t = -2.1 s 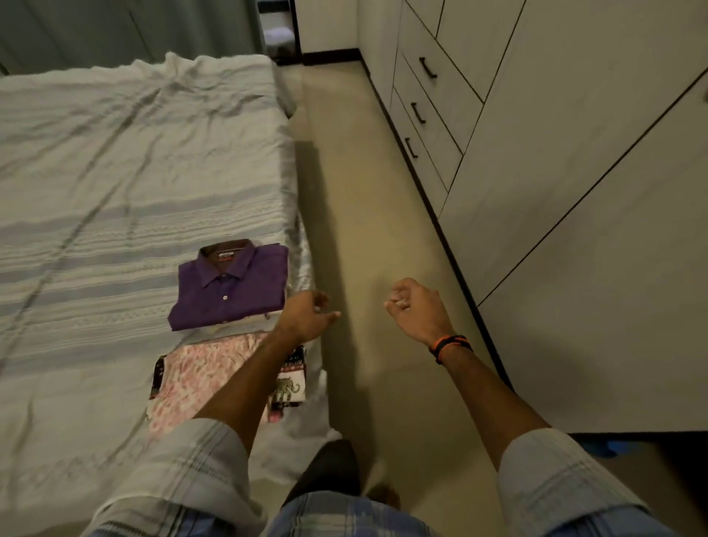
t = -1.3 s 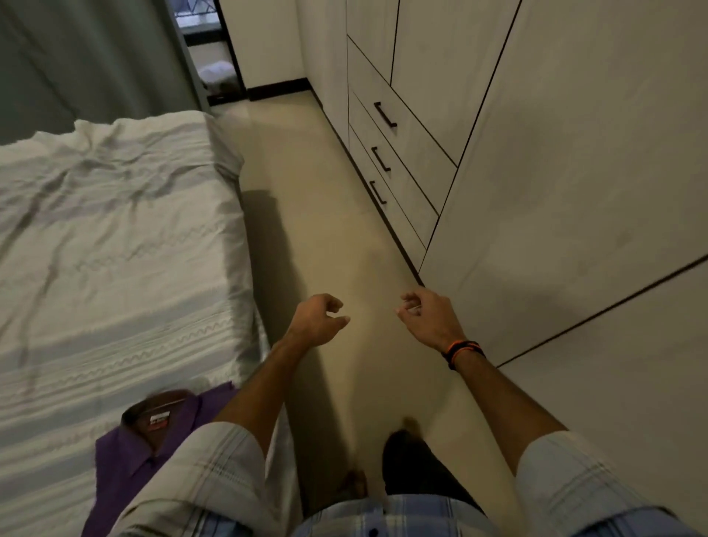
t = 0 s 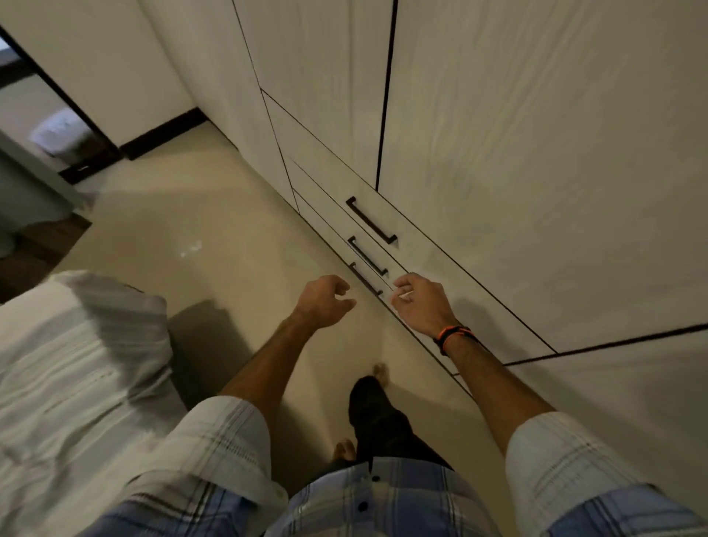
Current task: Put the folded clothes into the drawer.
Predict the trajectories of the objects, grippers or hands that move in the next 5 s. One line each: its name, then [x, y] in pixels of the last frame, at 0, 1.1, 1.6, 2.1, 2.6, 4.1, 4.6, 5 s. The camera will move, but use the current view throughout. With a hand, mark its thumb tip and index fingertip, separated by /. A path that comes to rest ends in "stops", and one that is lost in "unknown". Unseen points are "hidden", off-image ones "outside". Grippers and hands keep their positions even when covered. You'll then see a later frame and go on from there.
wide white drawer with black handle: [374, 219] [382, 222] [374, 229] [359, 226] [362, 223] [340, 273] [343, 288] [336, 283]
left hand: [354, 300]/[345, 287] [354, 230]/[369, 209] [334, 245]/[350, 227] [335, 234]/[355, 214] [322, 243]/[351, 214] [317, 431]/[330, 374] [318, 498]/[292, 438] outside/[295, 508]
right hand: [396, 296]/[395, 286] [363, 245]/[382, 226] [343, 264]/[363, 240] [338, 274]/[359, 249] [365, 286]/[387, 263] [351, 481]/[359, 409] outside/[333, 473] outside/[314, 505]

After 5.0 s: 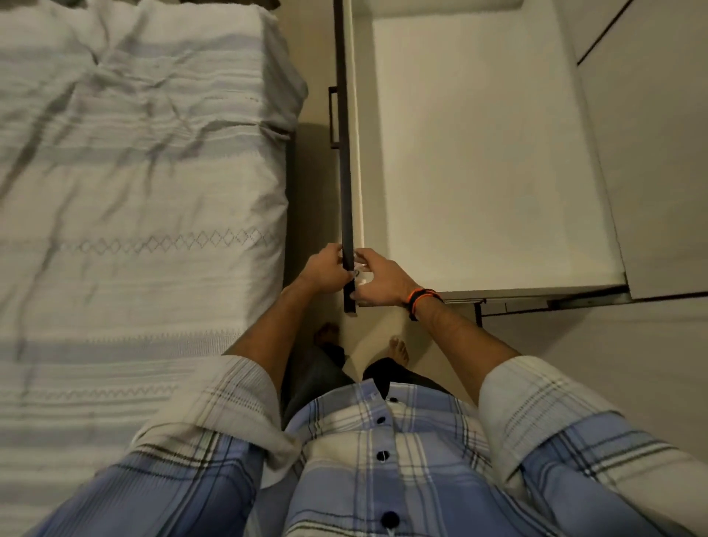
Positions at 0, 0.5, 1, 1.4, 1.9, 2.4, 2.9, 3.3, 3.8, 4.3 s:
wide white drawer with black handle: [465, 144] [407, 248] stops
left hand: [351, 275]/[340, 248] [325, 312]/[305, 292] [211, 460]/[184, 439] outside outside outside outside/[84, 536] outside/[115, 531] outside outside
right hand: [352, 295]/[356, 251] [356, 301]/[352, 265] [260, 428]/[256, 386] outside/[171, 511] outside/[149, 520] outside/[202, 520] outside/[232, 522] outside outside outside

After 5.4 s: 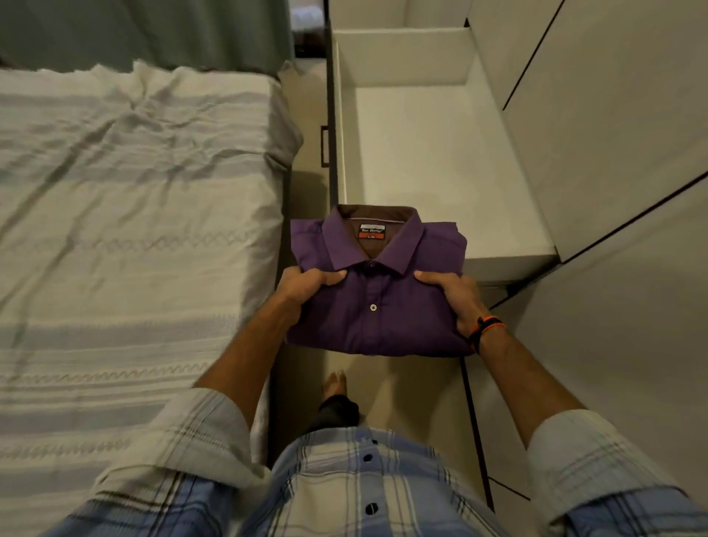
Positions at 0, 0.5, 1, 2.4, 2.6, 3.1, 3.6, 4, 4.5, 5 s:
folded purple collared shirt: [376, 286] [391, 215] [410, 188] [404, 225] [404, 228] [405, 229] [410, 223] stops
left hand: [348, 273]/[328, 272] [366, 199]/[347, 204] [389, 172]/[364, 181] [393, 242]/[367, 206] [393, 250]/[367, 222] [387, 247]/[368, 232] [400, 223]/[382, 218] [359, 246]/[333, 240] [251, 463]/[202, 475] outside
right hand: [413, 275]/[421, 271] [423, 202]/[433, 207] [440, 171]/[444, 177] [413, 238]/[429, 211] [409, 244]/[426, 217] [424, 239]/[430, 222] [425, 219]/[426, 206] [383, 237]/[377, 218] [274, 402]/[254, 374] outside

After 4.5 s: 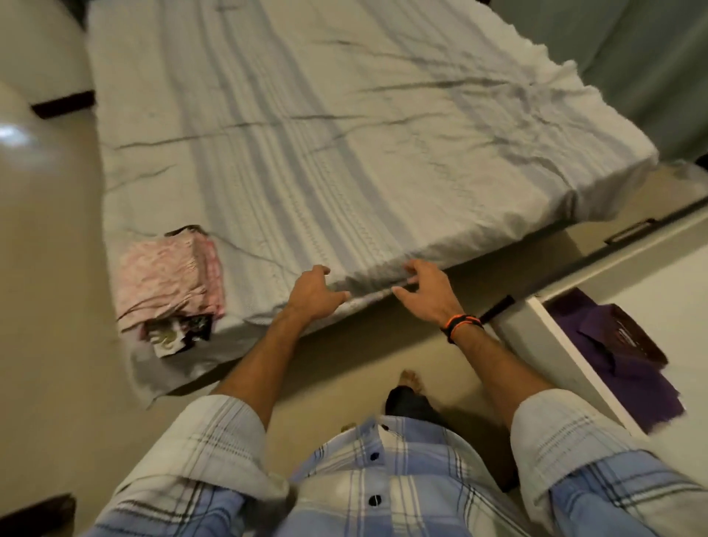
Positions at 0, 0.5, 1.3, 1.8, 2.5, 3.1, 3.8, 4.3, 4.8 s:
stack of folded clothes with pink floral top: [171, 282] [171, 282] [171, 282] [183, 284] [181, 283] [205, 247] [399, 224] [529, 217] [631, 226]
left hand: [350, 293]/[328, 268] [204, 308]/[180, 305] [131, 286]/[112, 295] [146, 277]/[145, 283] [144, 270]/[154, 278] [166, 237]/[172, 242] [383, 199]/[379, 203] [535, 180]/[518, 191] [661, 176]/[636, 193]
right hand: [394, 289]/[404, 266] [255, 273]/[259, 253] [183, 271]/[207, 255] [166, 268]/[200, 274] [160, 262]/[187, 260] [181, 226]/[208, 225] [418, 209]/[427, 205] [563, 203]/[565, 212] [673, 220]/[673, 225]

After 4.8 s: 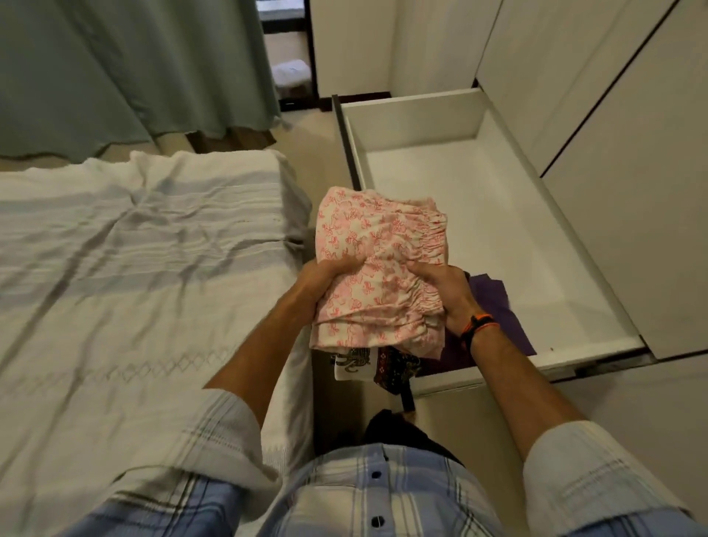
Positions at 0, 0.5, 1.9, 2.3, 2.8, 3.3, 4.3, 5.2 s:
stack of folded clothes with pink floral top: [381, 277] [426, 217] [446, 143] [430, 128] [441, 131] [429, 144] [429, 156] [424, 150]
left hand: [369, 264]/[356, 264] [418, 202]/[405, 208] [446, 126]/[441, 141] [431, 116]/[427, 129] [438, 117]/[436, 129] [420, 145]/[438, 132] [416, 162]/[435, 154] [403, 166]/[421, 155]
right hand: [407, 268]/[404, 261] [449, 215]/[448, 213] [460, 150]/[466, 160] [439, 131]/[443, 153] [444, 137]/[449, 159] [429, 156]/[452, 159] [413, 156]/[441, 168] [411, 170]/[439, 173]

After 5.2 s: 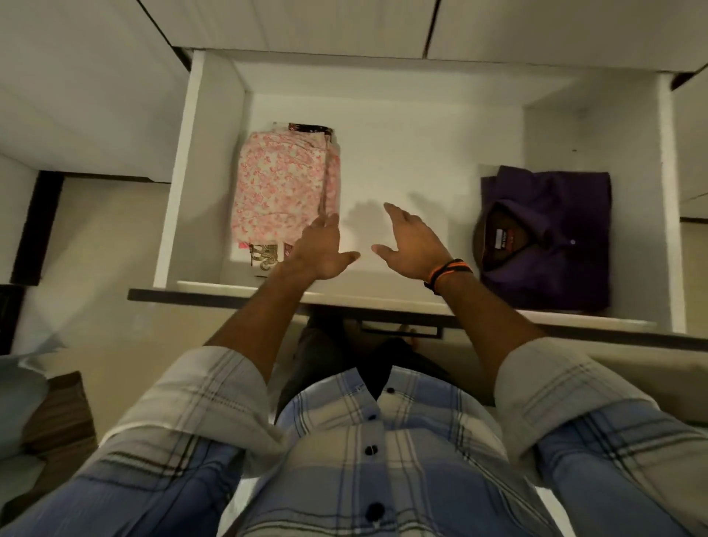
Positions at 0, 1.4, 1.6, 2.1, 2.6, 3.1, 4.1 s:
wide white drawer with black handle: [415, 194] [426, 213] [424, 205] [428, 167] [425, 132] [430, 105] [441, 79]
left hand: [358, 252]/[333, 213] [397, 392]/[387, 321] [398, 377]/[388, 305] [406, 295]/[391, 224] [412, 223]/[398, 145] [417, 153]/[403, 80] [431, 84]/[421, 70]
right hand: [376, 245]/[390, 202] [455, 394]/[467, 332] [456, 379]/[465, 314] [456, 299]/[470, 232] [456, 218]/[474, 150] [462, 154]/[478, 87] [463, 96]/[473, 75]

